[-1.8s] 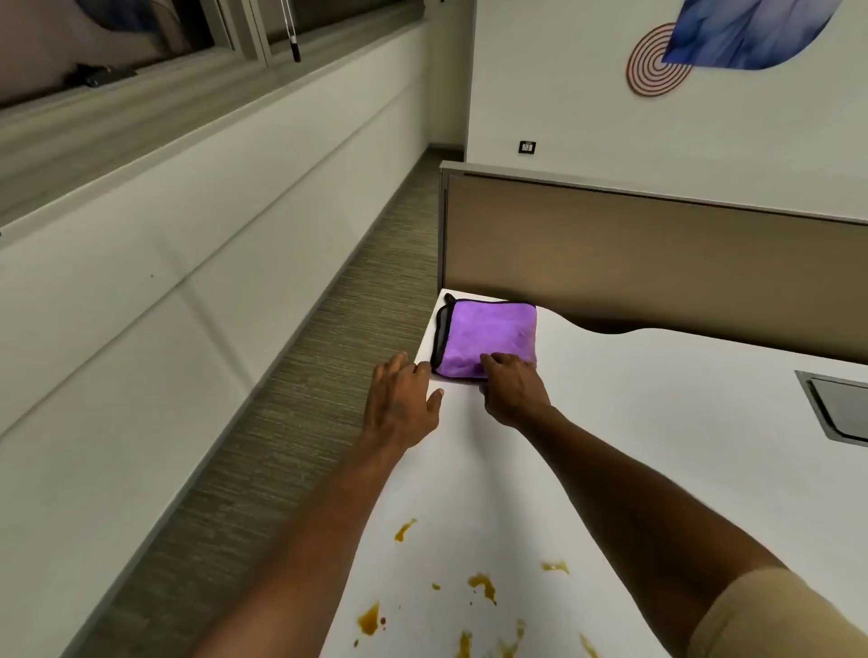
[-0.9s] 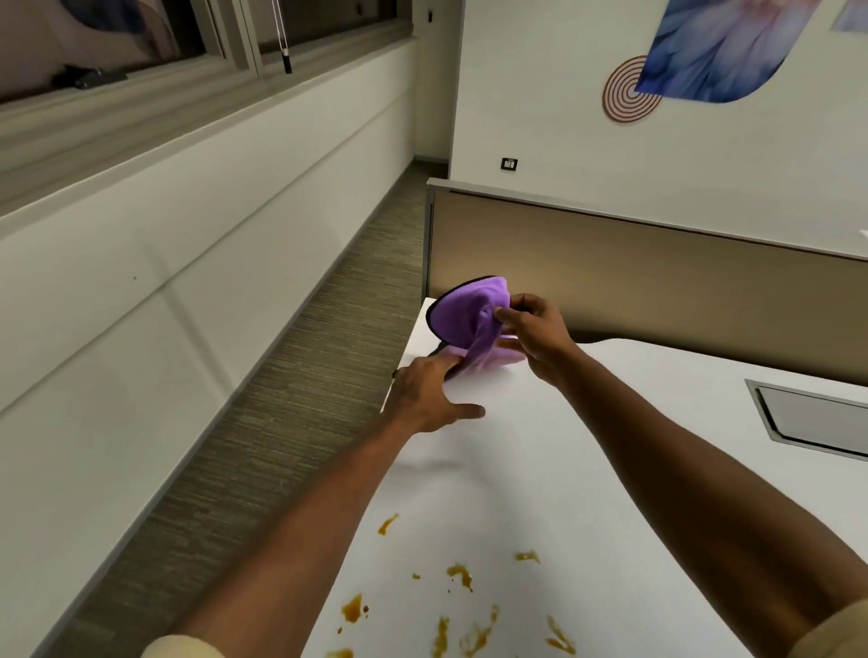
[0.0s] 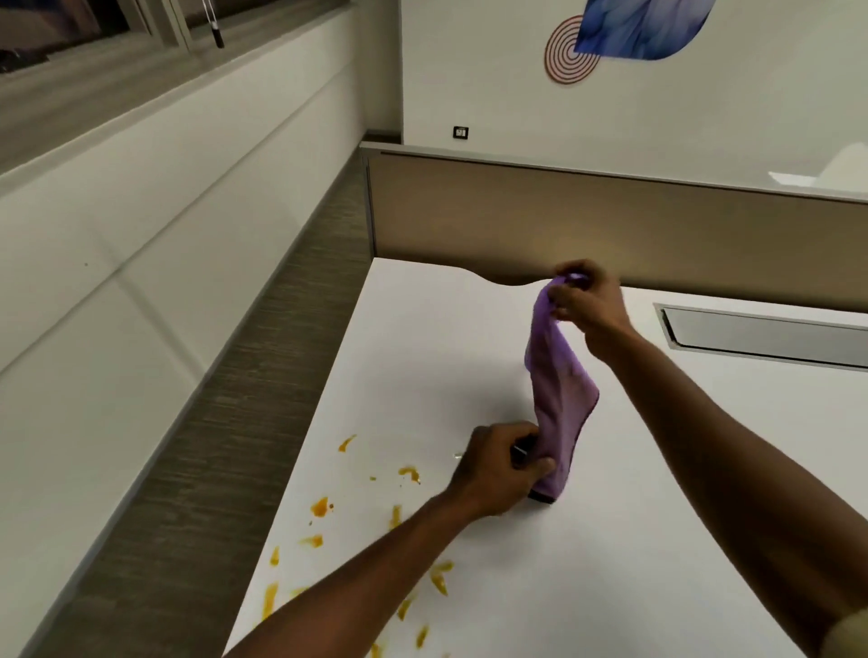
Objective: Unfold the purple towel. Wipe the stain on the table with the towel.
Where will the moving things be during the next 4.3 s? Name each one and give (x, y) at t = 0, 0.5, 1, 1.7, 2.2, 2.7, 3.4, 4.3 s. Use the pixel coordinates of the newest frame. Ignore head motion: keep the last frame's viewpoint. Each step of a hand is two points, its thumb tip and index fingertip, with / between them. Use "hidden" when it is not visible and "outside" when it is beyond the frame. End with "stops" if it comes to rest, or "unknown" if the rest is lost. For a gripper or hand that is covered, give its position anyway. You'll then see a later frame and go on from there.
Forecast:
purple towel with black trim: (559, 391) (496, 451) (505, 457) (503, 453) (540, 480) (546, 478) (548, 485) (536, 487)
left hand: (552, 461)/(545, 446) (520, 530)/(515, 521) (430, 436)/(428, 425) (439, 385)/(423, 367) (532, 433)/(553, 415) (546, 517)/(547, 479) (494, 454)/(505, 422) (444, 423)/(440, 402)
right hand: (558, 296)/(557, 277) (508, 425)/(491, 402) (578, 470)/(599, 457) (564, 468)/(569, 457) (587, 403)/(578, 429) (592, 462)/(614, 429) (599, 462)/(619, 435) (520, 455)/(538, 488)

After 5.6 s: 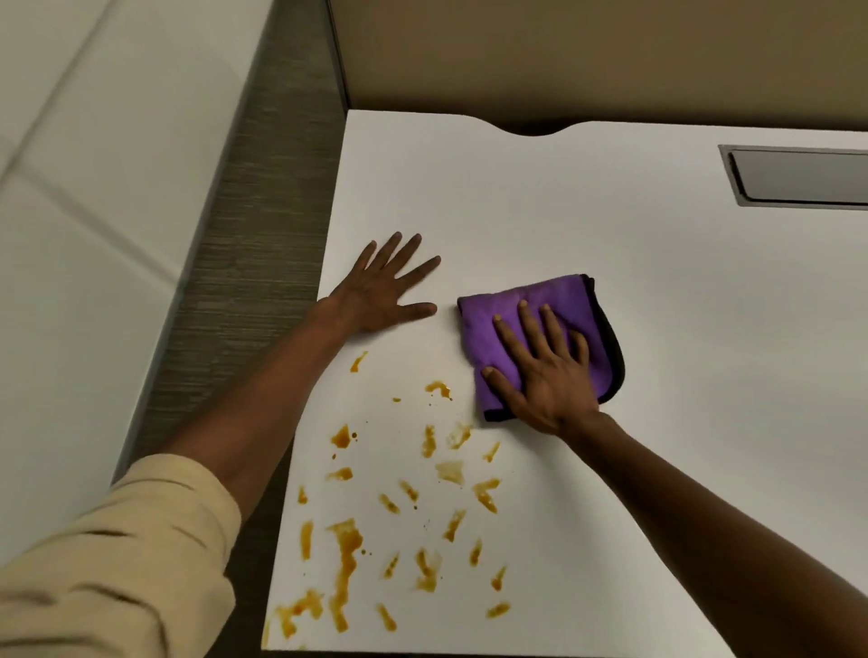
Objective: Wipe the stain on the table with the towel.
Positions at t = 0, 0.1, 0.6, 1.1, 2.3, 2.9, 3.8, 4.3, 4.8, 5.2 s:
purple towel with black trim: (538, 346) (518, 353) (493, 356) (537, 451) (516, 384) (409, 373) (499, 377) (552, 393) (544, 489) (487, 605)
left hand: (432, 307)/(435, 256) (432, 306)/(435, 255) (396, 301)/(403, 258) (396, 319)/(405, 278) (380, 303)/(387, 263) (367, 291)/(381, 259) (371, 295)/(381, 259) (375, 294)/(382, 261) (378, 298)/(385, 262) (386, 337)/(402, 296)
right hand: (489, 368)/(501, 316) (473, 392)/(475, 340) (454, 378)/(453, 334) (481, 441)/(499, 389) (449, 373)/(476, 331) (350, 386)/(372, 339) (441, 376)/(475, 326) (493, 385)/(525, 346) (480, 465)/(525, 421) (424, 589)/(473, 531)

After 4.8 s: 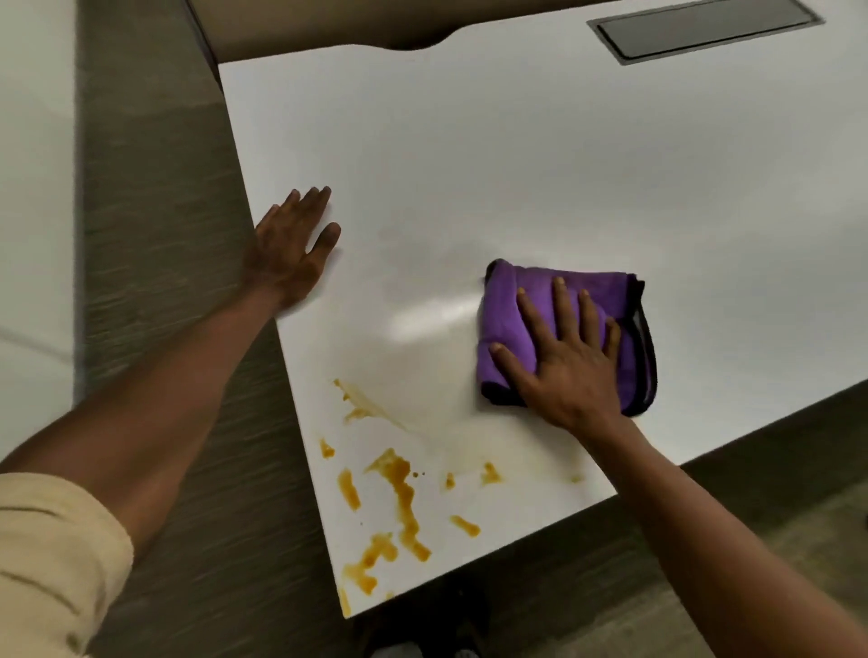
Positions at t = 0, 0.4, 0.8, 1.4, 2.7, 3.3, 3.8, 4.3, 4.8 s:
purple towel with black trim: (566, 338) (559, 461) (490, 476) (457, 531) (436, 408) (373, 377) (494, 390) (373, 383) (451, 510)
left hand: (329, 228)/(321, 192) (353, 261)/(354, 217) (357, 265)/(362, 225) (354, 276)/(360, 227) (343, 267)/(350, 224) (326, 247)/(333, 209) (336, 257)/(339, 213) (338, 258)/(338, 214) (389, 358)/(408, 304)
right hand: (499, 342)/(523, 288) (493, 478)/(517, 405) (425, 495)/(449, 425) (412, 563)/(418, 485) (385, 418)/(382, 363) (317, 394)/(316, 341) (437, 386)/(452, 336) (334, 422)/(323, 372) (406, 526)/(411, 461)

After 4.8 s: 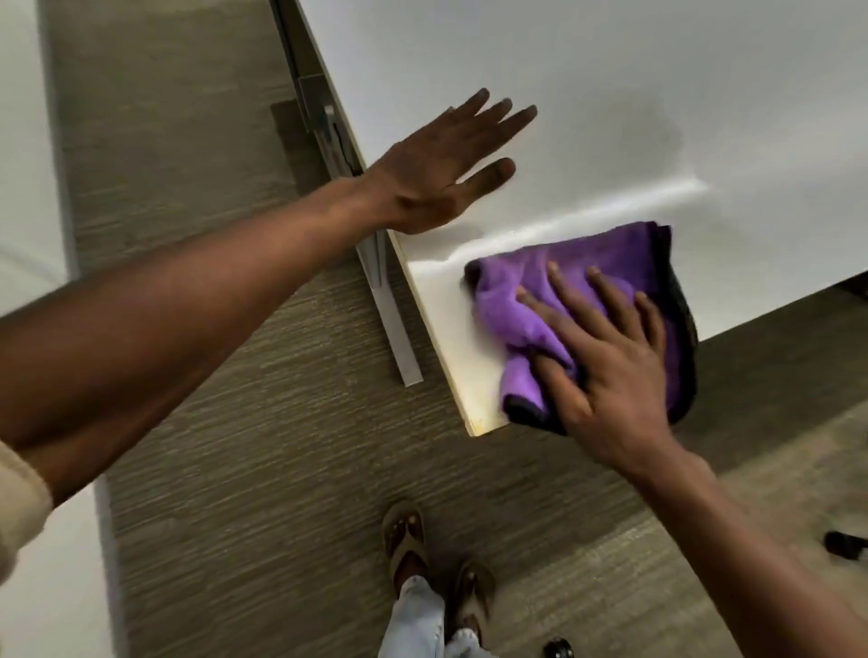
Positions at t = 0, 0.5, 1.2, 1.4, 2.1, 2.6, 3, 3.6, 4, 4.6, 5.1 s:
purple towel with black trim: (586, 326) (597, 351) (614, 362) (657, 353) (573, 371) (601, 375) (608, 351) (502, 309) (485, 317) (479, 332) (454, 330)
left hand: (507, 168)/(521, 113) (474, 145)/(476, 89) (482, 158)/(479, 104) (481, 154)/(479, 99) (482, 158)/(478, 101) (480, 154)/(476, 102) (475, 148)/(476, 93) (475, 149)/(481, 103) (475, 153)/(480, 107) (475, 153)/(479, 107) (475, 161)/(476, 119)
right hand: (534, 346)/(531, 285) (533, 391)/(534, 336) (568, 408)/(565, 344) (601, 388)/(611, 327) (504, 424)/(518, 354) (531, 418)/(556, 343) (564, 371)/(578, 312) (443, 319)/(448, 256) (438, 339)/(426, 276) (414, 376)/(415, 349) (409, 392)/(422, 368)

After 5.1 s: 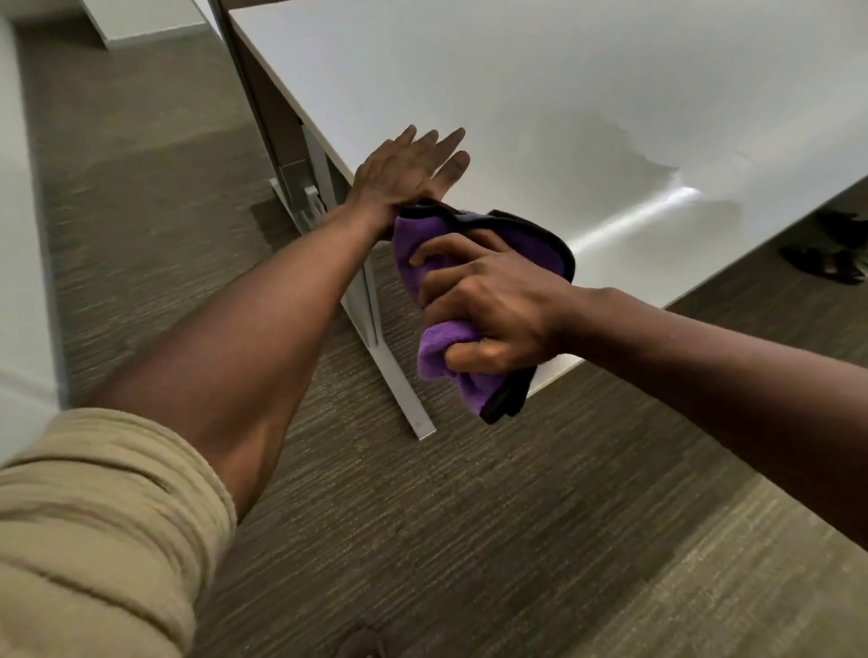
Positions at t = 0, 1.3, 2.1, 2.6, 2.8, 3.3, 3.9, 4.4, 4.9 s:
purple towel with black trim: (477, 301) (520, 326) (527, 318) (525, 323) (548, 347) (558, 369) (523, 330) (496, 294) (612, 308)
left hand: (462, 166)/(453, 143) (459, 156)/(450, 131) (459, 155)/(457, 126) (464, 167)/(457, 139) (467, 167)/(457, 139) (465, 167)/(454, 134) stops
right hand: (448, 364)/(451, 353) (462, 370)/(444, 285) (465, 382)/(444, 370) (464, 409)/(438, 385) (476, 421)/(450, 394) (480, 438)/(461, 384) (432, 382)/(422, 326) (427, 332)/(406, 279) (570, 300)/(572, 248)

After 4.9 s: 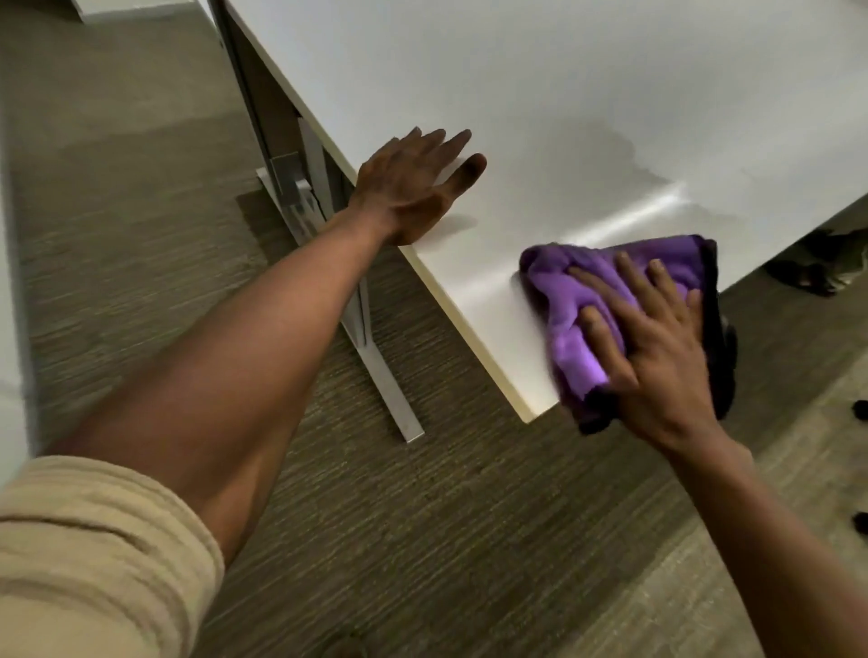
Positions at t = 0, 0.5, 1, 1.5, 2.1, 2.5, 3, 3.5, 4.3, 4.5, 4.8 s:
purple towel with black trim: (628, 326) (514, 313) (547, 357) (578, 397) (552, 382) (695, 324) (620, 361) (552, 387) (561, 367) (518, 303) (555, 350)
left hand: (476, 164)/(461, 134) (451, 146)/(460, 119) (461, 148)/(465, 125) (462, 155)/(465, 131) (520, 204)/(524, 167) (535, 210)/(536, 174) (538, 210)/(532, 176) (538, 214)/(533, 182) (492, 183)/(494, 163) (474, 174)/(475, 143) (468, 158)/(468, 131)
right hand: (586, 316)/(587, 262) (428, 315)/(404, 269) (465, 378)/(443, 322) (498, 438)/(473, 374) (497, 414)/(479, 371) (658, 328)/(663, 288) (582, 384)/(564, 340) (494, 421)/(473, 392) (479, 373)/(463, 360) (431, 306)/(421, 295) (476, 413)/(456, 364)

